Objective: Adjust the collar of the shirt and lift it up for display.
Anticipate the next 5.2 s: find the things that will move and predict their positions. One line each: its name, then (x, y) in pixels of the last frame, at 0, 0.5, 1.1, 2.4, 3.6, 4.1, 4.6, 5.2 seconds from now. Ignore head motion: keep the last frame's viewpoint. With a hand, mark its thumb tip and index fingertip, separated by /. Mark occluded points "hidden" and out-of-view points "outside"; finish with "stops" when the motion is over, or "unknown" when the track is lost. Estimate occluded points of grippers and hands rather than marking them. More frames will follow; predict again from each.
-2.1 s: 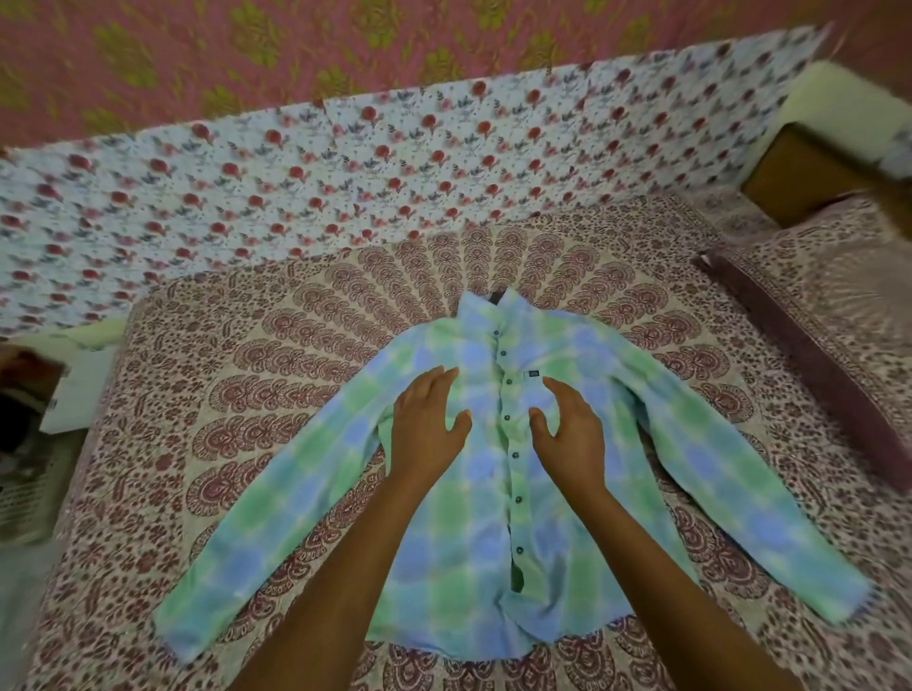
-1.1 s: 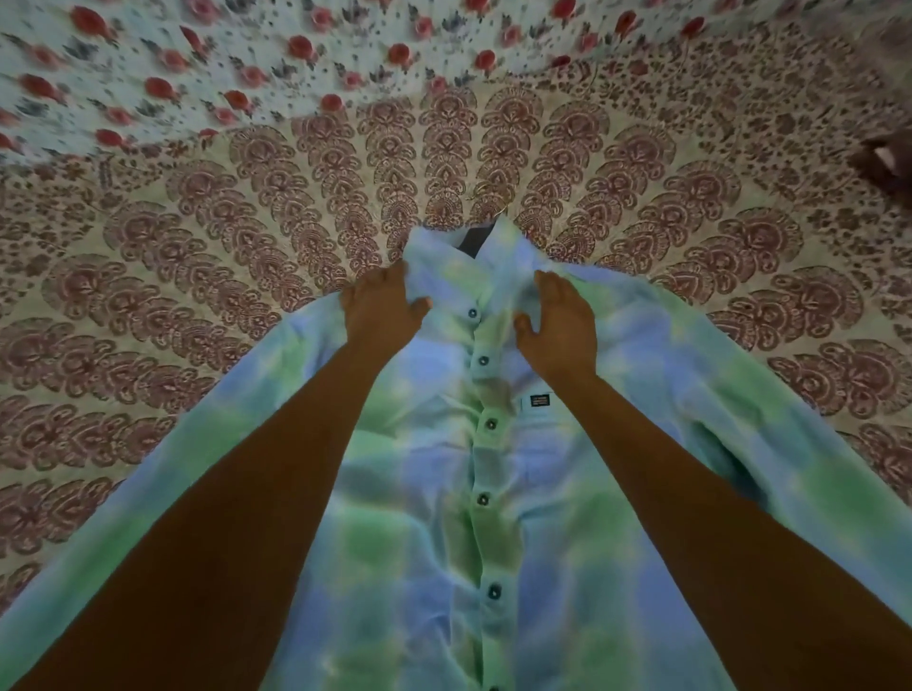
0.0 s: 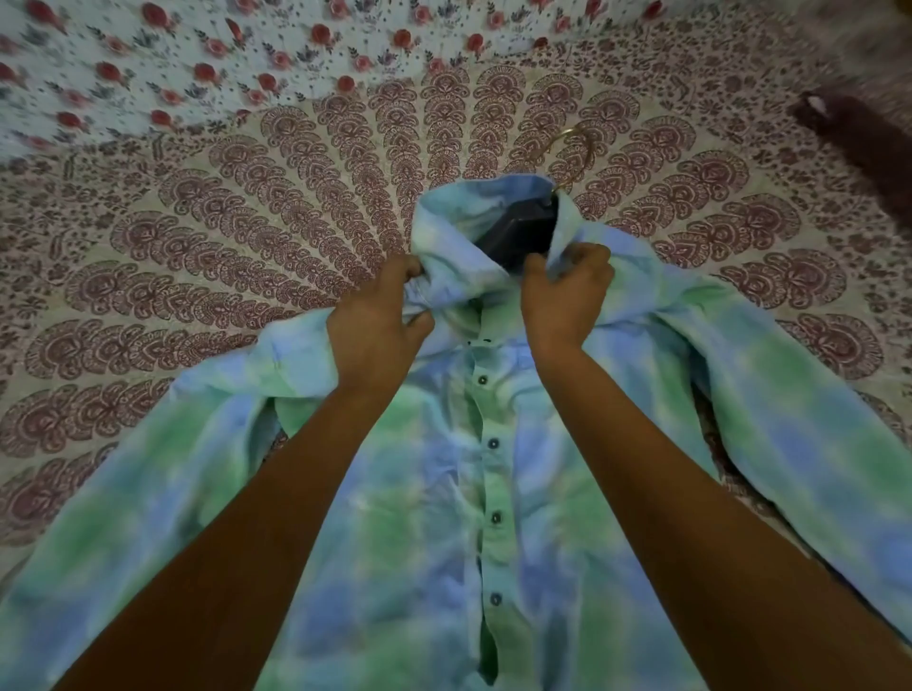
blue and green plaid shirt: (492, 456) (493, 481) (491, 487) stops
black hanger with gold hook: (524, 225) (533, 268) (514, 309) (498, 341) (489, 333) (492, 331) (485, 347) (486, 356)
left hand: (426, 311)/(417, 268) (422, 331)/(416, 283) (405, 351)/(403, 313) (395, 362)/(396, 326) (453, 288)/(424, 330) (396, 309)/(407, 305) (439, 323)/(442, 268) (428, 294)/(445, 296)
right hand: (537, 252)/(567, 253) (605, 274)/(596, 292) (583, 284)/(574, 299) (581, 301)/(588, 343) (504, 342)/(508, 310) (506, 340)/(509, 302) (508, 352)/(512, 310) (512, 363)/(523, 310)

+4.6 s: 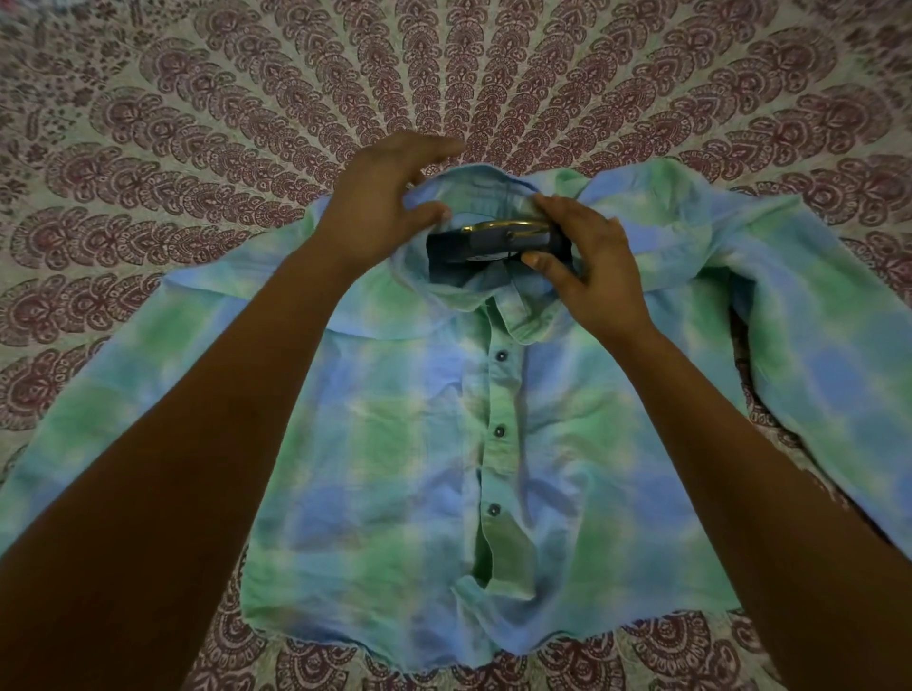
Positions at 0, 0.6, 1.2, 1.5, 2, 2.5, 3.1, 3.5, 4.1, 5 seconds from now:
blue and green plaid shirt: (497, 416) (499, 414) (498, 416) (495, 418) (495, 417) (498, 418) (500, 416) (500, 419) (519, 433) hidden
black hanger with gold hook: (502, 241) (502, 252) (507, 236) (502, 226) (503, 205) (504, 201) (502, 199) (495, 193) (519, 87) hidden
left hand: (450, 207)/(457, 139) (439, 174)/(458, 177) (369, 271)/(376, 266) (413, 265)/(405, 282) (401, 302)/(404, 260) (384, 292)/(379, 270) (464, 236)/(431, 215) (462, 232)/(440, 210) (438, 178)/(407, 144) unknown
right hand: (528, 247)/(537, 201) (531, 260)/(550, 199) (531, 244)/(557, 201) (528, 232)/(552, 196) (527, 215)/(555, 183) (526, 211)/(548, 191) (595, 269)/(628, 245) (569, 266)/(600, 255) (664, 211)/(650, 160) unknown

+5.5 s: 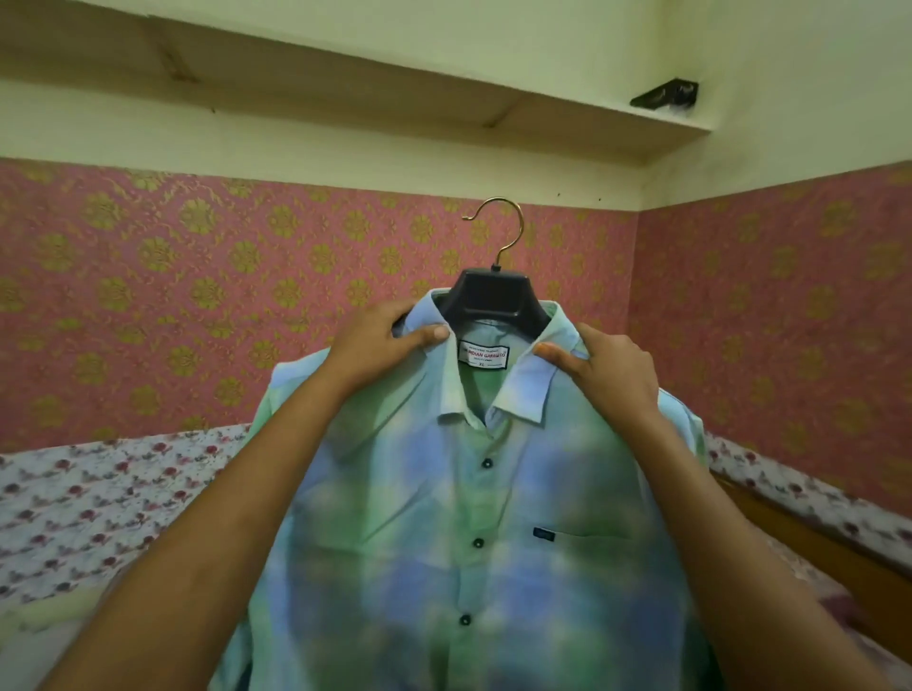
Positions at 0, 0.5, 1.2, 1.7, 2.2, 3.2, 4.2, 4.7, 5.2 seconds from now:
blue and green plaid shirt: (479, 527) (548, 517) (533, 527) (519, 531) (514, 542) (517, 548) (499, 533) (513, 545) (564, 574)
black hanger with gold hook: (493, 295) (548, 294) (526, 313) (534, 312) (510, 328) (520, 328) (468, 303) (504, 315) (575, 336)
left hand: (446, 325)/(421, 331) (434, 383)/(421, 371) (355, 383)/(357, 385) (340, 417)/(348, 404) (363, 374)/(372, 364) (456, 377)/(438, 360) (409, 354)/(358, 371) (440, 371)/(385, 377) (499, 385)/(448, 390)
right hand: (531, 351)/(571, 348) (600, 343)/(630, 349) (578, 357)/(618, 372) (578, 355)/(623, 378) (559, 367)/(593, 369) (566, 372)/(616, 393) (682, 371)/(695, 416) (598, 388)/(609, 374) (633, 405)/(698, 420)

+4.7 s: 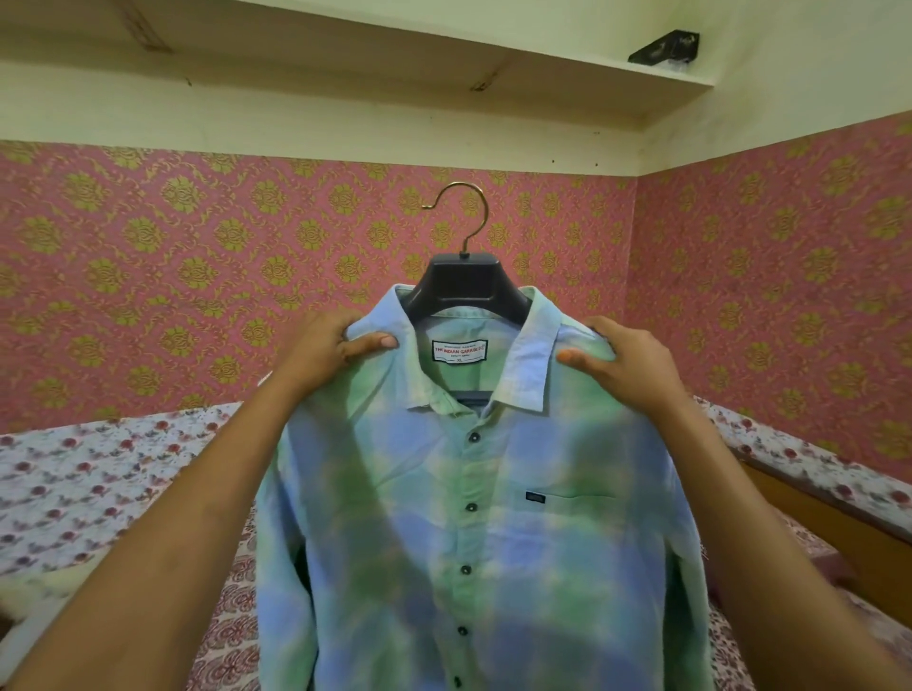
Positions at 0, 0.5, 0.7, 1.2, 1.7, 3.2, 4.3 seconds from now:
blue and green plaid shirt: (473, 509) (520, 535) (527, 550) outside hidden hidden hidden
black hanger with gold hook: (465, 281) (534, 300) (564, 303) outside hidden hidden hidden
left hand: (397, 339)/(349, 347) (456, 352)/(411, 359) (481, 356)/(433, 359) (797, 418)/(726, 397) unknown
right hand: (559, 353)/(577, 339) (592, 368)/(659, 382) (620, 380)/(706, 403) outside unknown

